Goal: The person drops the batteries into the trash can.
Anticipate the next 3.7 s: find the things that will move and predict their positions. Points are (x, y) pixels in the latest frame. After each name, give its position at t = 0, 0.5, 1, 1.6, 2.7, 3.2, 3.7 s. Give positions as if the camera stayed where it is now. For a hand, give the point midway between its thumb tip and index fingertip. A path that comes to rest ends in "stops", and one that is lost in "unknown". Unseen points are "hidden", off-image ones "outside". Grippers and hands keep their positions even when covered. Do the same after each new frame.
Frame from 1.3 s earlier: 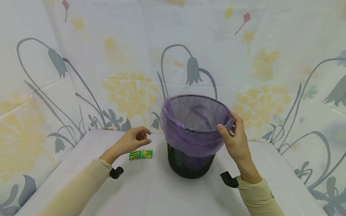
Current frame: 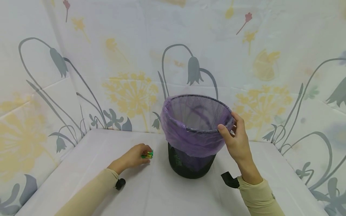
green and yellow battery: (147, 157) (148, 159) (150, 162) (150, 163) (146, 138) (153, 103) (177, 94)
left hand: (152, 157) (153, 160) (155, 163) (155, 166) (149, 139) (157, 105) (180, 97)

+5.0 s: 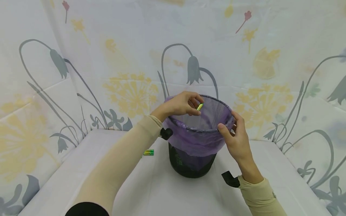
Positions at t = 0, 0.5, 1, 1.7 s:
left hand: (203, 109) (203, 110) (203, 110) (194, 106)

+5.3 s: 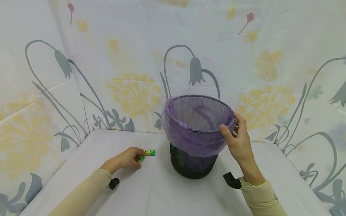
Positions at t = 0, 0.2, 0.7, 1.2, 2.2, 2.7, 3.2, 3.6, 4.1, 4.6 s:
green and yellow battery: (141, 160) (141, 160) (141, 159) (142, 152) (164, 106) (189, 101) (198, 106) (197, 110) (197, 111) hidden
left hand: (145, 161) (145, 161) (144, 161) (145, 153) (167, 108) (192, 103) (201, 108) (201, 112) stops

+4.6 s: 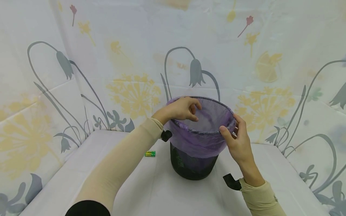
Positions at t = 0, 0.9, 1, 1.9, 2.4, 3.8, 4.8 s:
left hand: (201, 115) (188, 104) (182, 104) (154, 135) (147, 149) (144, 159) (144, 160)

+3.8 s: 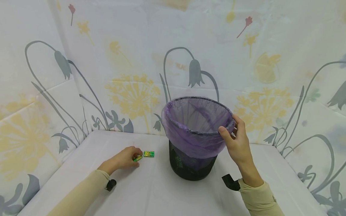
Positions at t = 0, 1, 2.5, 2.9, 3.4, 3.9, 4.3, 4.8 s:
green and yellow battery: (138, 158) (139, 160) (142, 144) (151, 118) (179, 97) (198, 106) (199, 110) (197, 112)
left hand: (143, 160) (143, 160) (146, 145) (155, 119) (182, 100) (201, 108) (202, 112) (201, 114)

